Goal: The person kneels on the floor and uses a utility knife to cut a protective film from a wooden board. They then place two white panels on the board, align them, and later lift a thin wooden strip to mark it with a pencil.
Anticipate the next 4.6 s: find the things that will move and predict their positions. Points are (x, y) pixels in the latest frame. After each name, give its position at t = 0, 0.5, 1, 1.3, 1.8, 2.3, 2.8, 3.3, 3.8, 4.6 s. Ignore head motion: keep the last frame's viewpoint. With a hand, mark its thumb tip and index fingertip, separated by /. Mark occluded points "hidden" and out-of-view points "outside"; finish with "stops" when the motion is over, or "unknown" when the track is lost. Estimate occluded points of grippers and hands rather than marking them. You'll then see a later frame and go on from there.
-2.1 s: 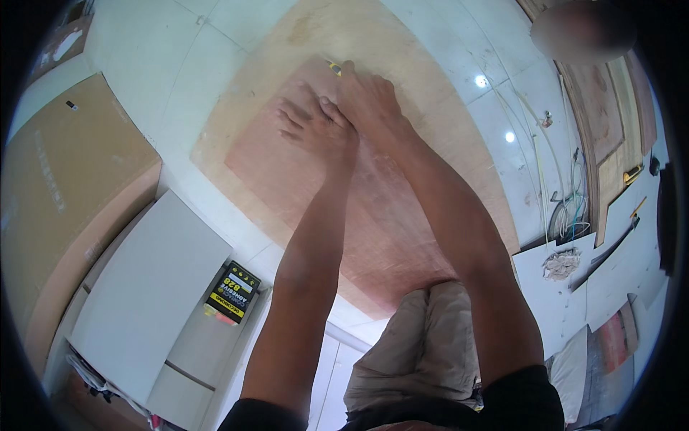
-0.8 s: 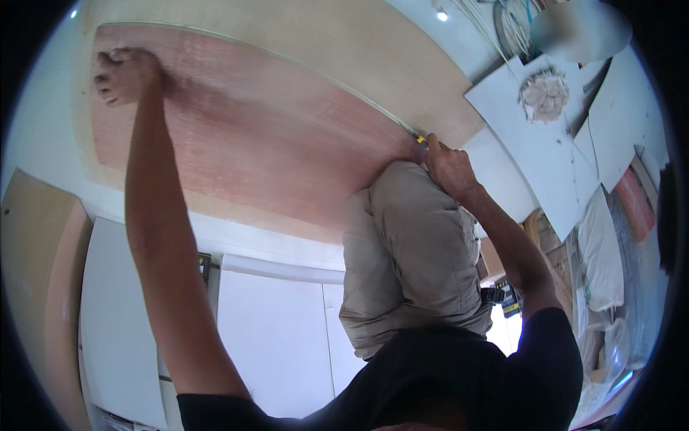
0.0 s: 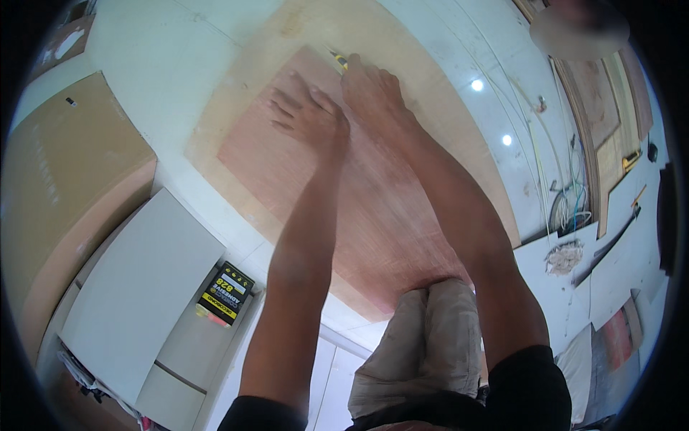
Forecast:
yellow and black utility knife: (341, 61) (345, 75) (457, 238) (477, 280) (463, 226) (324, 55) (378, 115) (391, 114) (332, 63) (464, 251)
left hand: (317, 88)/(292, 74) (317, 88)/(294, 73) (306, 84)/(285, 70) (301, 79)/(283, 67) (314, 86)/(289, 72) (317, 89)/(294, 76) (317, 88)/(293, 75) (313, 89)/(290, 75) (315, 88)/(293, 74) (305, 84)/(284, 73)
right hand: (351, 84)/(361, 74) (348, 93)/(361, 84) (456, 247)/(462, 239) (476, 287)/(482, 283) (460, 237)/(469, 221) (327, 72)/(340, 62) (385, 131)/(391, 123) (395, 138)/(404, 122) (340, 78)/(347, 72) (464, 260)/(470, 252)

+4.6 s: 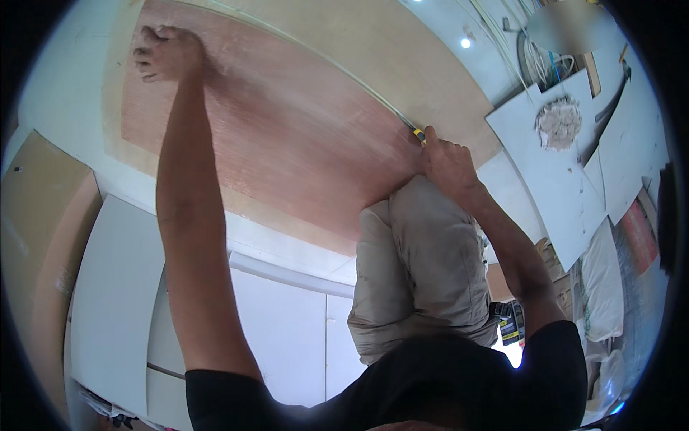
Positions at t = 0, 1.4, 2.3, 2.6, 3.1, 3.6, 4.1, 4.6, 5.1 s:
yellow and black utility knife: (421, 136) (474, 183) (423, 127) (423, 101) (417, 99) (481, 32) (533, 26) (417, 122) (406, 108)
white laminated panel with reddish plywood back: (278, 121) (278, 121) (278, 121) (278, 121) (278, 121) (278, 121) (278, 121) (271, 106) (257, 107)
thin trimmed laminate strip: (323, 59) (323, 59) (302, 38) (317, 29) (327, 26) outside outside outside outside
left hand: (164, 29)/(146, 32) (355, 112)/(323, 95) (350, 110)/(321, 95) (350, 108)/(322, 92) (349, 107)/(322, 91) (349, 108)/(322, 93) (347, 109)/(319, 93) (338, 222)/(323, 224) (346, 207)/(332, 200)
right hand: (424, 147)/(429, 135) (475, 195)/(484, 186) (429, 133)/(427, 123) (426, 113)/(427, 104) (423, 108)/(425, 98) (477, 44)/(480, 28) (518, 26)/(524, 24) (415, 129)/(414, 118) (413, 118)/(410, 107)

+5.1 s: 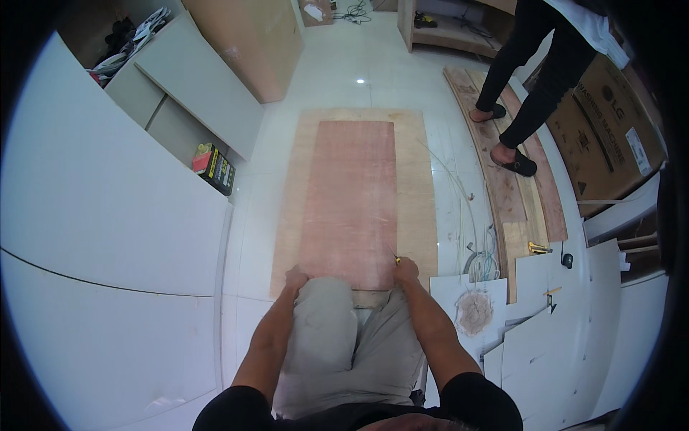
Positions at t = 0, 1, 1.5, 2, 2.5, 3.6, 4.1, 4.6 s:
yellow and black utility knife: (398, 261) (411, 276) (401, 277) (439, 276) (467, 258) (426, 173) (437, 228) (422, 359)
white laminated panel with reddish plywood back: (351, 199) (349, 206) (357, 195) (359, 203) (345, 194) (340, 114) (345, 118) (329, 184)
left hand: (311, 278)/(306, 270) (300, 264)/(292, 256) (303, 271)/(302, 264) (284, 262)/(281, 249) (214, 222)/(224, 213) (313, 80)/(307, 58) (315, 85)/(310, 61) (295, 198)/(293, 186)
right hand: (397, 267)/(399, 265) (400, 276)/(402, 271) (389, 282)/(390, 279) (422, 265)/(424, 266) (461, 228)/(447, 214) (415, 159)/(436, 134) (422, 221)/(435, 212) (412, 360)/(419, 359)

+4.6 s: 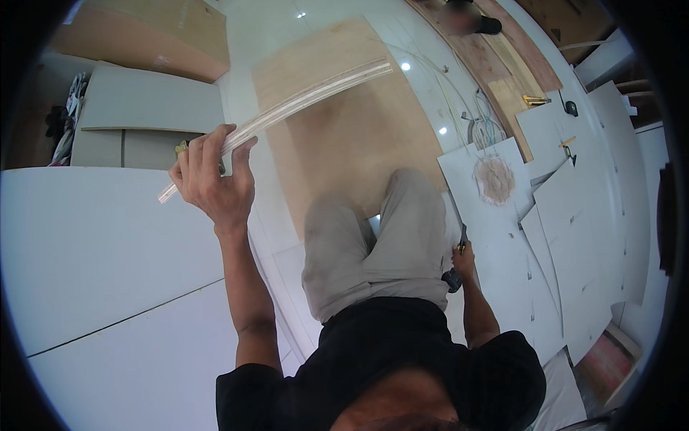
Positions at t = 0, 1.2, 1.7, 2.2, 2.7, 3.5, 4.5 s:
yellow and black utility knife: (463, 241) (461, 253) (460, 251) (463, 255) hidden hidden hidden
white laminated panel with reddish plywood back: (285, 111) (277, 121) (258, 136) (254, 141) (265, 179) (278, 139) (289, 99)
left hand: (245, 137)/(234, 129) (250, 165)/(235, 164) (246, 196)/(231, 193) (244, 192)/(228, 192) (297, 159)/(282, 158) (322, 126)/(318, 127) (360, 127)/(349, 125)
right hand: (454, 246)/(460, 243) (450, 261)/(461, 256) (453, 259)/(461, 255) (464, 244)/(475, 239) (335, 169)/(296, 136) (363, 110)/(345, 89) (385, 126)/(390, 103)

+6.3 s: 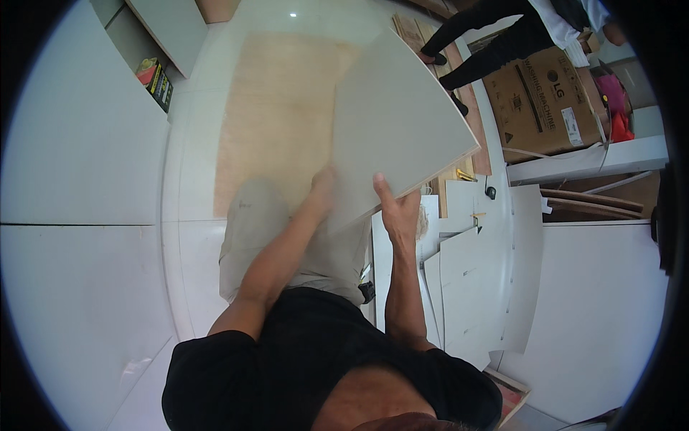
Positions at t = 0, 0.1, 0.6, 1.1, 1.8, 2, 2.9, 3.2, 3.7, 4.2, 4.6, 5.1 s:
white laminated panel with reddish plywood back: (390, 129) (393, 131) (371, 140) (339, 135) (331, 121) stops
white laminated panel with reddish plywood back: (172, 27) (172, 27) (172, 27) (172, 27) (172, 27) (172, 27) outside outside outside (225, 15) (260, 7) (295, 60)
left hand: (333, 165)/(340, 161) (338, 165)/(346, 162) (314, 160)/(320, 167) (276, 134)/(267, 138) (284, 116)/(282, 123) (287, 129)/(283, 121) (153, 9)/(143, 13) (178, 3)/(171, 6) (208, 27)/(202, 23) (223, 62)/(231, 56) (262, 60)/(258, 59) (249, 112)/(250, 128)
right hand: (378, 175)/(388, 165) (379, 177)/(387, 168) (449, 128)/(410, 128) (389, 152)/(386, 151) (373, 126)/(373, 131) (369, 129)/(373, 137) (301, 116)/(310, 105) (304, 118)/(313, 102) outside (301, 45)/(282, 34) (303, 71)/(312, 57) (323, 114)/(329, 116)

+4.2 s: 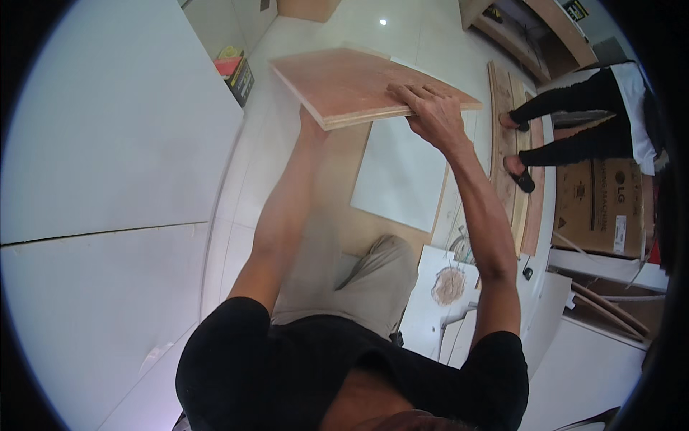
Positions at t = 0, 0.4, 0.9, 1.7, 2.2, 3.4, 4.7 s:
white laminated panel with reddish plywood back: (404, 167) (404, 167) (404, 167) (404, 167) (402, 153) (395, 183) (408, 160)
white laminated panel with reddish plywood back: (361, 88) (373, 75) (389, 130) (316, 116) (319, 121) (306, 152) (323, 122)
left hand: (317, 86)/(326, 80) (359, 95)/(352, 88) (329, 139)/(325, 153) (260, 125)/(254, 144) (264, 137)/(258, 152) (267, 143)/(256, 143) (345, 217)/(359, 198)
right hand: (411, 107)/(394, 88) (404, 135)/(417, 122) (407, 179)/(410, 178) (317, 202)/(310, 207) (429, 211)/(442, 214) (426, 209)/(436, 209) (384, 69)/(397, 56)

